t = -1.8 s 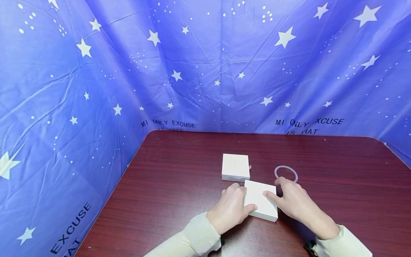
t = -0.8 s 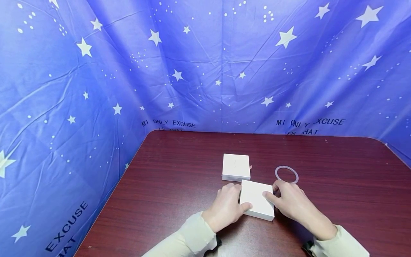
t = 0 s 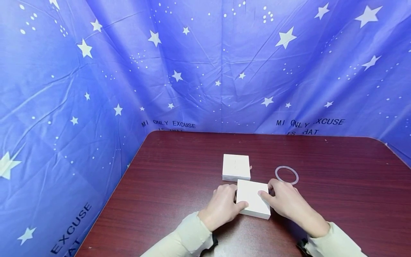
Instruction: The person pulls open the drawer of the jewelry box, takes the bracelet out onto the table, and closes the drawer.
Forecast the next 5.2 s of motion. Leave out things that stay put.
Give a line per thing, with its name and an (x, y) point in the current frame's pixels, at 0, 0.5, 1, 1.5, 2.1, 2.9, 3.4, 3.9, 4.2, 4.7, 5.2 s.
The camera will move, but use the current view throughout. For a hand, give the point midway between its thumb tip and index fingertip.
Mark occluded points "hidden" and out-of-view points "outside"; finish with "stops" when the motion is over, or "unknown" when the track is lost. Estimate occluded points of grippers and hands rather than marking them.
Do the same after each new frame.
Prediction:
white jewelry box with sliding drawer: (253, 198) (250, 198) (246, 196) (243, 196) (239, 195) stops
left hand: (250, 203) (246, 202) (242, 201) (239, 201) (235, 200) (234, 200) unknown
right hand: (270, 193) (267, 193) (262, 191) (258, 192) (255, 193) (253, 192) (253, 192) (257, 191) (262, 196) stops

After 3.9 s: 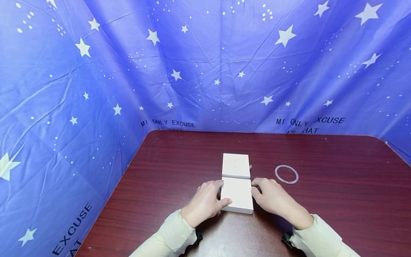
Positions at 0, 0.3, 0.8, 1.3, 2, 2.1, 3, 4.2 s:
right hand: (257, 190) (261, 195) (263, 197) (263, 197) (265, 197) (266, 197) (269, 197) (272, 199)

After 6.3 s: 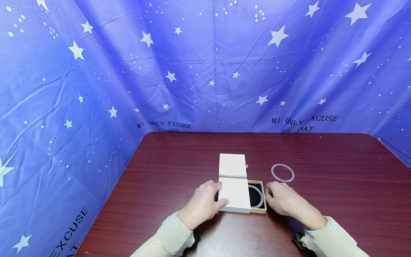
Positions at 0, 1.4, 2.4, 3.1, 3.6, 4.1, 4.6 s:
right hand: (276, 198) (283, 199) (287, 200) (287, 199) (285, 193) (276, 186) (270, 188)

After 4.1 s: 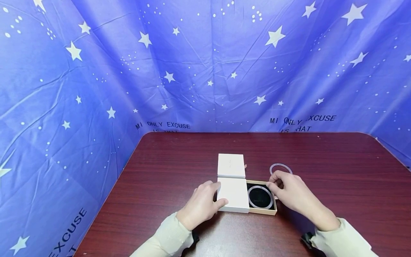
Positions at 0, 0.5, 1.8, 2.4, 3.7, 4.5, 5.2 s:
pale lavender bangle bracelet: (260, 198) (260, 198) (260, 198) (258, 197) (258, 196) (259, 194) (265, 190)
right hand: (274, 185) (269, 188) (260, 194) (259, 195) (256, 196) (261, 195) (265, 191)

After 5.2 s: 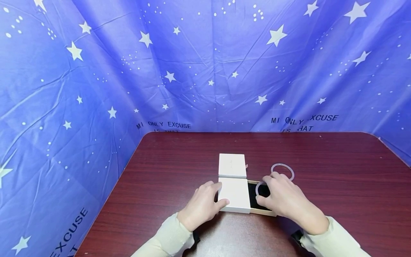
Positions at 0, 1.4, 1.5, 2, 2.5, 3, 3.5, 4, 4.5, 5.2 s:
pale lavender bangle bracelet: (266, 191) (281, 191) (282, 191) (287, 194) (289, 196) stops
right hand: (267, 191) (284, 195) (285, 196) (290, 197) (291, 197) (291, 200) stops

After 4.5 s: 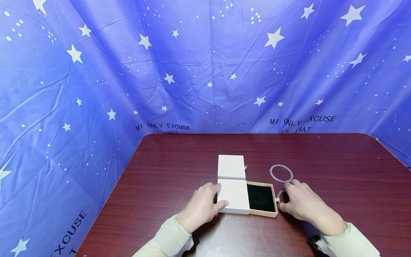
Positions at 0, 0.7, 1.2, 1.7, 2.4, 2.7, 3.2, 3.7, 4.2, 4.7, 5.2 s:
right hand: (289, 201) (288, 201) (287, 195) (281, 198) (282, 202) (280, 201) (280, 201) (278, 200) (277, 200) (275, 201) (272, 202)

